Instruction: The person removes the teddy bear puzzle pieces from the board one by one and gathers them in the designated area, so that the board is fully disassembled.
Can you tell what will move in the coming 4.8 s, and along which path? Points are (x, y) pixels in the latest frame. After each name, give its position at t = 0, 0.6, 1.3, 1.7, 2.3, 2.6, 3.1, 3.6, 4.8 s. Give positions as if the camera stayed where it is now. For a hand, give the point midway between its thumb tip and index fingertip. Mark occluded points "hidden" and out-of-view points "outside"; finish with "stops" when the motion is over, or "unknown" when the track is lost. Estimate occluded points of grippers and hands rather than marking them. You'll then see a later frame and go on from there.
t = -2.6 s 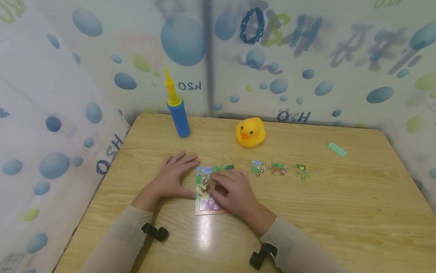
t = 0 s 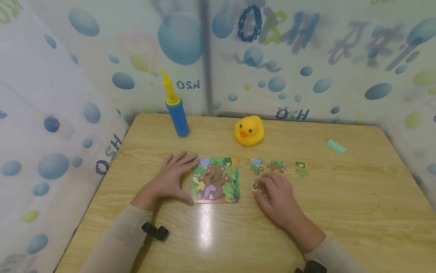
right hand: (252, 189) (229, 182) (213, 178) (208, 176) (208, 177) (208, 177) (208, 177) (207, 177) (217, 183)

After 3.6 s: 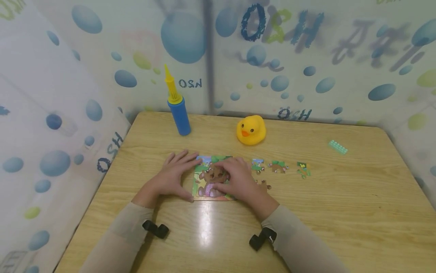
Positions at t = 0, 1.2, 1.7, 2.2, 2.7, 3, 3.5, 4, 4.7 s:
brown bear-chest puzzle piece: (217, 174) (223, 183) (237, 186) (262, 187) (279, 188) stops
right hand: (209, 176) (218, 182) (235, 186) (259, 189) (279, 191) (280, 191) (280, 190) (281, 187) (269, 182)

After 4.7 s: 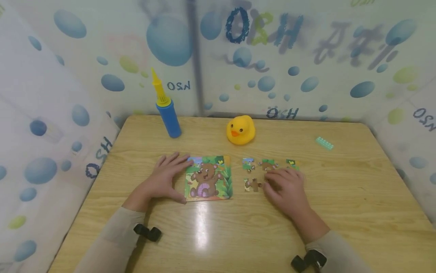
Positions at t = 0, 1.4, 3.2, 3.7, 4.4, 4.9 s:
right hand: (259, 180) (215, 175) (216, 177) (216, 180) (214, 183) (217, 184)

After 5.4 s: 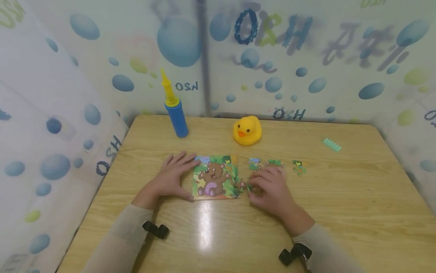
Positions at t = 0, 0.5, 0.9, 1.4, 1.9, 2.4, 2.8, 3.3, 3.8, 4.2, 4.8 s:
green bear-paw puzzle piece: (245, 186) (275, 184) (296, 184) (301, 188) stops
right hand: (245, 188) (276, 188) (299, 189) (306, 191) (306, 187) (303, 187) (294, 185) (275, 190) (249, 193) (226, 195) (200, 186)

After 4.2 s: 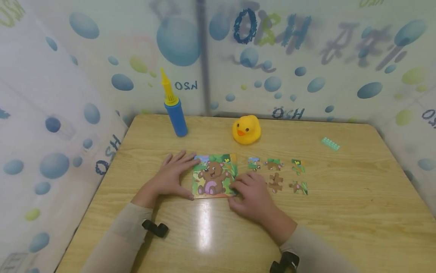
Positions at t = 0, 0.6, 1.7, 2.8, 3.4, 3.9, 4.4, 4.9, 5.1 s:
yellow bear-foot corner puzzle piece: (201, 190) (201, 190) (201, 191) (203, 191) (221, 203) (247, 219) (254, 219) stops
right hand: (226, 194) (199, 185) (196, 184) (199, 187) (217, 205) (243, 221) (252, 223) stops

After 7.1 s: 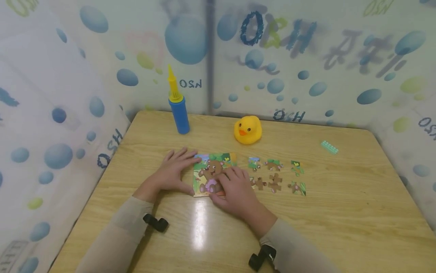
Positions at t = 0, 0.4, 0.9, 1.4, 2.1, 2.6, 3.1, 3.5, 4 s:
purple and brown bear-belly puzzle piece: (215, 188) (216, 188) (216, 189) (216, 189) (216, 189) (217, 190) (223, 195) (241, 202) (265, 208)
right hand: (209, 187) (210, 188) (210, 189) (211, 190) (211, 193) (213, 190) (220, 196) (239, 203) (264, 209)

